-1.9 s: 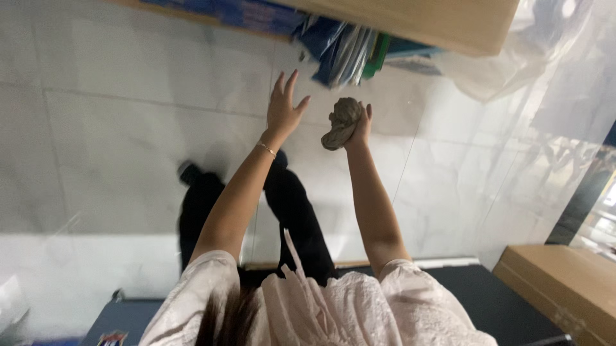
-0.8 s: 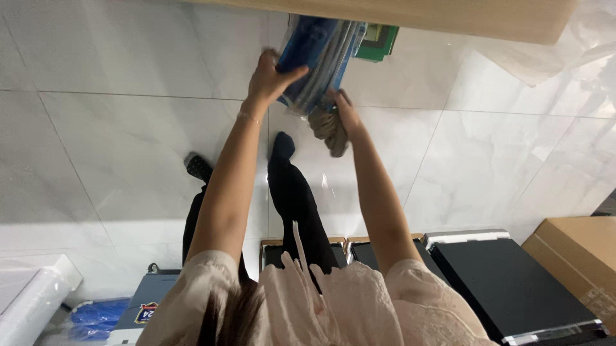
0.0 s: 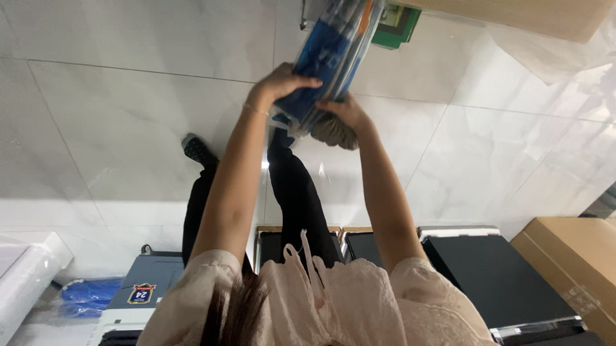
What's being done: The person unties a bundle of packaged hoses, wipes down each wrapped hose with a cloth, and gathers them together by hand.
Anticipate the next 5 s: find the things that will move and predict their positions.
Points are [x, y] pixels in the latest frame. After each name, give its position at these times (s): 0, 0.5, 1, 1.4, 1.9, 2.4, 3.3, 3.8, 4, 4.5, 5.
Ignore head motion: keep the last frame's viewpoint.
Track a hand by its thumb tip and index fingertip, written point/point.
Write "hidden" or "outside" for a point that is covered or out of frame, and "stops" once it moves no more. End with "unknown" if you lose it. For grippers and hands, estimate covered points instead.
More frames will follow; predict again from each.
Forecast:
gray-brown wiping cloth: [334, 133] [359, 184] [356, 225] [322, 224] [283, 198] [257, 130] outside outside outside outside outside
bundle of packaged hoses: [335, 48] [398, 69] [441, 110] [376, 106] [204, 98] [157, 72] outside outside outside stops
orange tie ribbon: [367, 14] [429, 45] [451, 107] [390, 104] [210, 80] [145, 11] outside outside outside outside outside
left hand: [319, 88]/[310, 76] [348, 146]/[346, 122] [355, 191]/[351, 167] [315, 195]/[306, 167] [242, 177]/[228, 159] [205, 113]/[199, 104] outside/[165, 13] outside outside outside outside
right hand: [319, 105]/[326, 88] [343, 152]/[343, 133] [348, 194]/[349, 179] [312, 194]/[313, 176] [248, 184]/[249, 169] [219, 125]/[223, 109] outside outside outside outside outside

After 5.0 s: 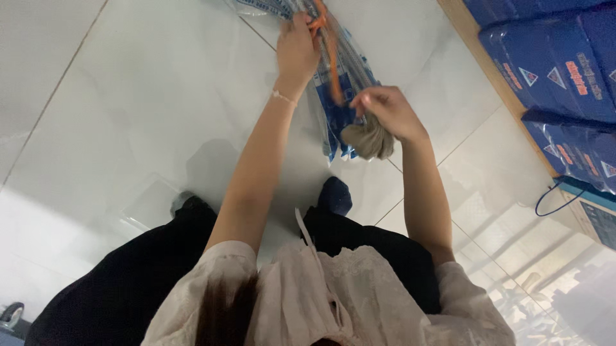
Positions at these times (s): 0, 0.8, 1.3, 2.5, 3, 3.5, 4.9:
gray-brown wiping cloth: [368, 138] [356, 125] [324, 139] [350, 104] [422, 101] [391, 39] [294, 69]
bundle of packaged hoses: [339, 60] [339, 60] [339, 60] [356, 49] [436, 36] [445, 43] [445, 43]
hose in blue and clear wrapper: hidden [330, 39] [300, 39] [235, 51] [256, 51] [304, 39] [328, 28]
left hand: [314, 33]/[306, 18] [288, 66]/[276, 55] [307, 78]/[301, 74] [223, 66]/[228, 65] [234, 65]/[238, 63] [260, 78]/[244, 63] [242, 107]/[236, 90]
right hand: [358, 101]/[353, 110] [337, 98]/[344, 80] [307, 113]/[315, 111] [336, 74]/[335, 47] [416, 67]/[420, 43] [440, 1]/[423, 10] [300, 76]/[288, 61]

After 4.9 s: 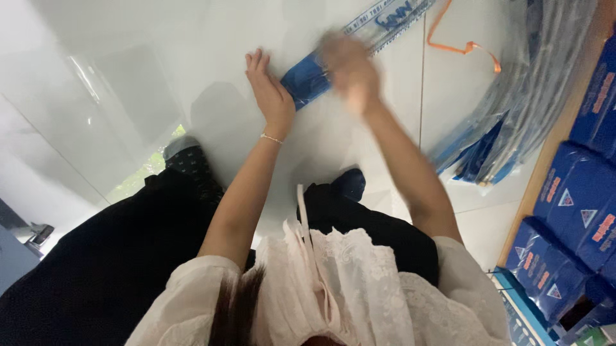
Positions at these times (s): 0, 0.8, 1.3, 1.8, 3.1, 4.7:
gray-brown wiping cloth: [337, 53] [383, 42] [375, 34] [383, 48] [354, 38] [388, 17]
hose in blue and clear wrapper: [385, 21] [372, 36] [370, 33] [358, 35] [331, 56] [330, 52]
left hand: [269, 74]/[268, 54] [268, 75]/[266, 54] [272, 71]/[266, 52] [334, 79]/[319, 44] [267, 65]/[253, 49] [290, 65]/[279, 43]
right hand: [341, 61]/[333, 42] [378, 36]/[381, 5] [374, 41]/[364, 27] [383, 46]/[398, 21] [345, 57]/[336, 41] [393, 18]/[394, 15]

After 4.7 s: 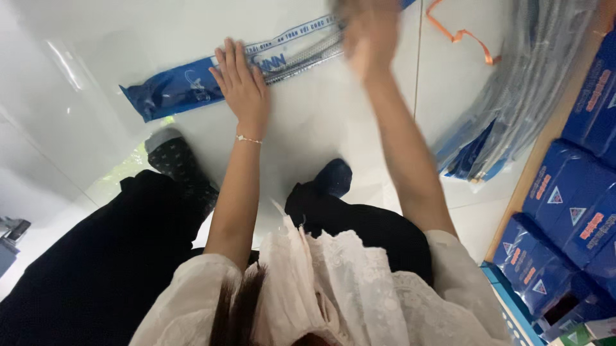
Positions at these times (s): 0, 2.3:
left hand: [252, 64]/[238, 41] [271, 79]/[265, 57]

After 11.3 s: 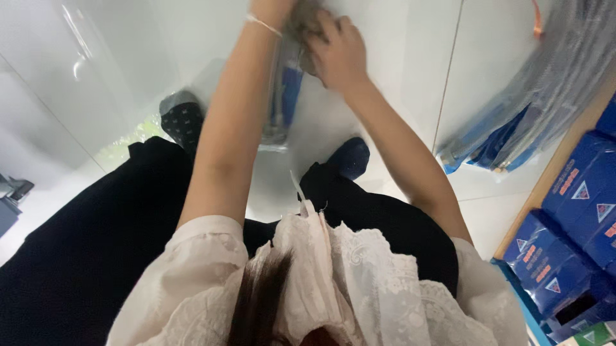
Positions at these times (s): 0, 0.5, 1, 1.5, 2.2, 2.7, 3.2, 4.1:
gray-brown wiping cloth: [307, 29] [356, 6] [381, 39] [328, 28] [413, 102] [402, 106] [349, 133] [350, 71]
hose in blue and clear wrapper: [286, 58] [296, 7] [282, 3] outside [299, 1] [234, 71] stops
hose in blue and clear wrapper: hidden hidden hidden hidden hidden [459, 66] [338, 51] [333, 83]
left hand: outside/[307, 2] outside/[270, 6] outside/[270, 18] outside/[264, 24] [345, 48]/[331, 12] [349, 85]/[334, 77] outside [332, 56]/[321, 20]
right hand: [316, 51]/[310, 37] [341, 19]/outside [363, 68]/[368, 52] [314, 70]/[320, 55] [416, 100]/[443, 93] [429, 93]/[443, 95] [356, 132]/[369, 121] [327, 99]/[336, 85]

